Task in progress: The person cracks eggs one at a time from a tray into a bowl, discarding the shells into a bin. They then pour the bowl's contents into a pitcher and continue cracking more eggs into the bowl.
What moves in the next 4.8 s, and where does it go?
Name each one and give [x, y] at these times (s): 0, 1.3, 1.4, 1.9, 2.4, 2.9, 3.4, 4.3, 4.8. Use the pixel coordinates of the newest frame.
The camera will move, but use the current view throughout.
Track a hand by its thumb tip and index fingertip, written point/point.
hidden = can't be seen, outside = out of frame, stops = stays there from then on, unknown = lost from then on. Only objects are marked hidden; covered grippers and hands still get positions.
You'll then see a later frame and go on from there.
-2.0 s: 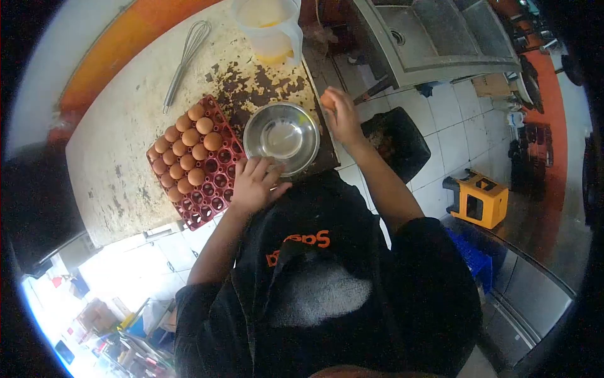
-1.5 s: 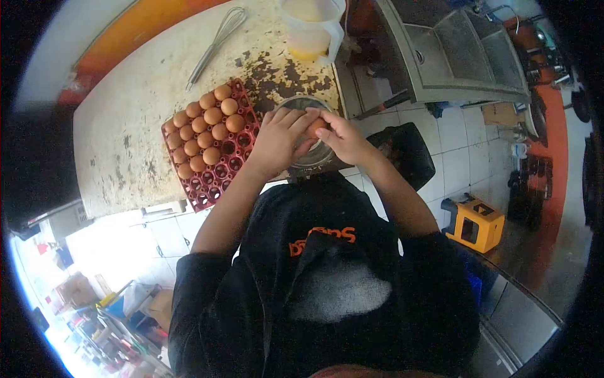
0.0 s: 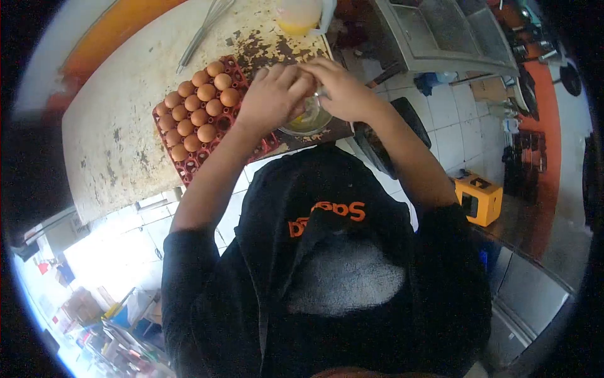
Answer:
brown egg: [207, 133] [295, 95] [337, 85] [342, 71] [314, 84] [306, 88] [302, 86] [297, 89] hidden
brown egg: [192, 143] [226, 187] [240, 184] [290, 132] hidden hidden hidden hidden [325, 112]
left hand: [299, 101]/[304, 81] [206, 186]/[218, 167] [221, 181]/[236, 166] [280, 114]/[284, 107] [317, 97]/[314, 63] [307, 105]/[307, 74] [307, 103]/[300, 76] [291, 104]/[295, 79] [321, 78]/[327, 75]
right hand: [317, 87]/[304, 64] [297, 82]/[282, 80] [346, 66]/[326, 68] [343, 77]/[347, 60] [316, 96]/[303, 74] [308, 101]/[296, 77] [305, 98]/[295, 71] [310, 96]/[295, 73] [418, 129]/[427, 99]

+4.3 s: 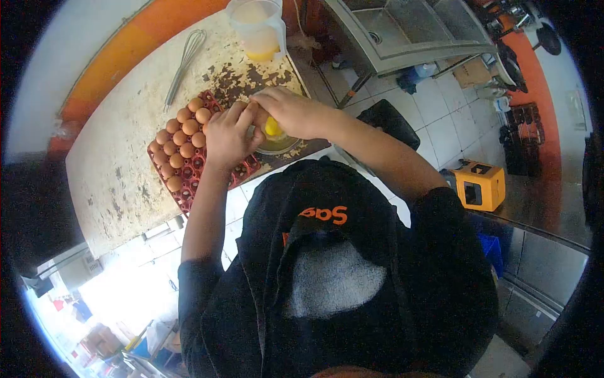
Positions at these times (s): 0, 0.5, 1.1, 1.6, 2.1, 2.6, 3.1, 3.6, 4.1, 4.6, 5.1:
brown egg: hidden [288, 127] [324, 94] [283, 105] [270, 119] [327, 112] [374, 109] hidden hidden hidden hidden
brown egg: [210, 129] [210, 129] [210, 129] [210, 129] [210, 129] [210, 129] [210, 129] [208, 131] [305, 90] [309, 85] [273, 110]
brown egg: [174, 183] [174, 183] [174, 183] [174, 183] [174, 183] [174, 183] [174, 183] [171, 185] [187, 181] [239, 140] hidden
left hand: [256, 127]/[254, 104] [274, 99]/[285, 95] [273, 108]/[270, 91] [280, 118]/[277, 88] [273, 125]/[264, 104] [269, 125]/[261, 107] [180, 188]/[161, 177] [175, 182]/[165, 184] [172, 185]/[183, 169] [235, 131]/[237, 127] [275, 124]/[268, 91]
right hand: [272, 116]/[256, 98] [380, 125]/[383, 94] [324, 101]/[326, 84] [286, 114]/[275, 96] [270, 129]/[260, 116] [269, 125]/[262, 106] [378, 122]/[384, 94] [206, 137]/[199, 131] [306, 77]/[293, 76] [310, 88]/[311, 70] [276, 116]/[265, 97]

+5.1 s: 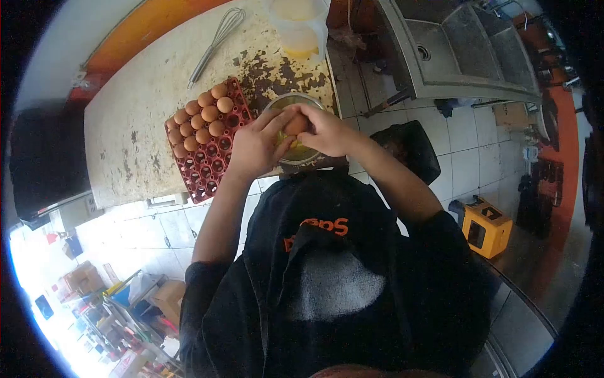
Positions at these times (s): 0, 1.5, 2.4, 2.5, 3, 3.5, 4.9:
brown egg: hidden [361, 110] [293, 120] [292, 120] [373, 139] hidden hidden
brown egg: [216, 128] [216, 128] [216, 128] [216, 128] [215, 128] [215, 129] [310, 115]
left hand: [292, 142]/[293, 107] [309, 114]/[308, 91] [285, 137]/[290, 117] [282, 137]/[288, 120] [216, 139]/[204, 118] [196, 147]/[193, 135] [301, 134]/[299, 106]
right hand: [296, 132]/[290, 108] [358, 118]/[365, 102] [292, 133]/[281, 112] [296, 134]/[284, 110] [369, 145]/[377, 122] [204, 140]/[204, 131] [309, 122]/[305, 106]

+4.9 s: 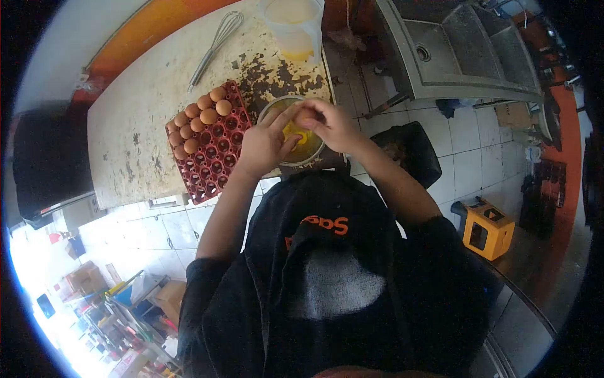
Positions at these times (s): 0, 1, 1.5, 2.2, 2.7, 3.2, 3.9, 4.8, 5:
brown egg: [306, 117] [282, 123] [280, 125] [274, 125] [268, 124] [373, 136] hidden hidden hidden
brown egg: hidden hidden hidden hidden hidden hidden [394, 149] [365, 123] [351, 113]
left hand: [295, 136]/[294, 108] [285, 139]/[274, 112] [282, 140]/[271, 114] [275, 139]/[265, 114] [262, 139]/[260, 114] [364, 153]/[373, 134] [415, 127]/[407, 145] [300, 115]/[321, 102] [249, 130]/[282, 108]
right hand: [304, 124]/[300, 108] [284, 133]/[270, 113] [279, 135]/[267, 115] [275, 134]/[263, 113] [274, 130]/[260, 108] [378, 144]/[370, 118] [441, 186]/[449, 169] [366, 128]/[370, 113] [346, 122]/[352, 104]

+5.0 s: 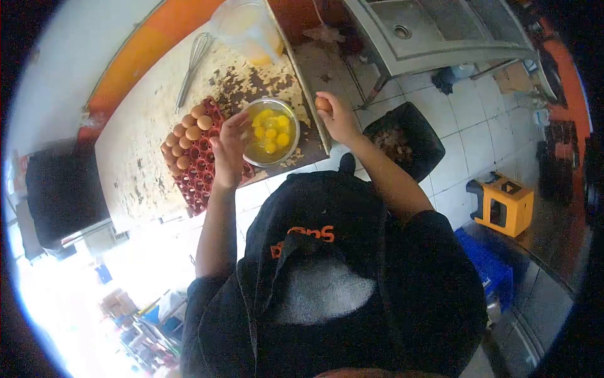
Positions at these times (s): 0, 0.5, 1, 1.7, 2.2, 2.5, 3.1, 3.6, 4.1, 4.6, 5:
brown egg: [323, 104] [302, 100] [248, 132] [246, 137] hidden hidden hidden hidden hidden hidden hidden
brown egg: [183, 162] [183, 162] [183, 162] [183, 162] [183, 163] [180, 163] [263, 178] [319, 118] [326, 101] [292, 98] [258, 132]
brown egg: [176, 169] [176, 169] [176, 169] [176, 169] [171, 170] [168, 171] hidden hidden [248, 181] hidden hidden
left hand: [206, 139]/[242, 112] [248, 139]/[240, 121] [249, 145]/[237, 124] [248, 157]/[242, 137] [185, 162]/[166, 160] [181, 162]/[169, 161] [237, 180]/[260, 186] [248, 198]/[255, 194] [261, 173]/[255, 174] [247, 141]/[239, 120] [256, 139]/[245, 119]
right hand: [318, 114]/[320, 94] [299, 106]/[303, 86] [250, 142]/[244, 121] [251, 153]/[239, 127] [365, 127]/[380, 99] [297, 130]/[303, 102] [248, 197]/[241, 178] [311, 123]/[309, 110] [319, 108]/[321, 90] [290, 103]/[288, 81] [261, 141]/[248, 118]

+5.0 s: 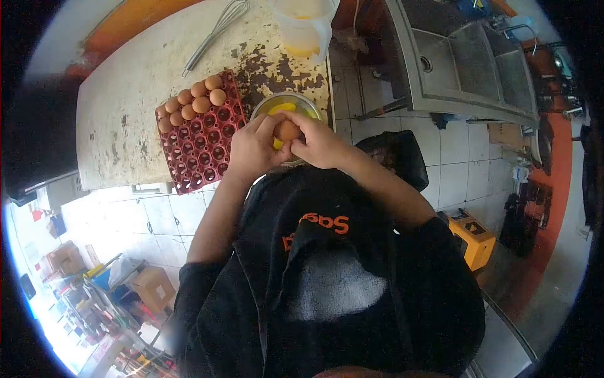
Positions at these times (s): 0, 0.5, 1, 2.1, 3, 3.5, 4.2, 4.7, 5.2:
brown egg: [287, 130] [280, 134] [319, 142] hidden hidden hidden hidden hidden hidden
brown egg: hidden hidden hidden hidden hidden hidden [272, 131] [330, 150] hidden
left hand: [288, 139]/[284, 115] [281, 141]/[277, 119] [304, 154]/[306, 126] [311, 132]/[312, 111] [399, 144]/[409, 130] [439, 148]/[442, 138] [275, 139]/[279, 118] [278, 146]/[287, 131] [220, 105]/[218, 81]
right hand: [291, 142]/[282, 113] [288, 143]/[281, 115] [320, 157]/[321, 122] [331, 132]/[332, 122] [307, 123]/[310, 107] [318, 121]/[331, 107] [290, 137]/[283, 113] [324, 158]/[333, 137] [320, 146]/[329, 137]

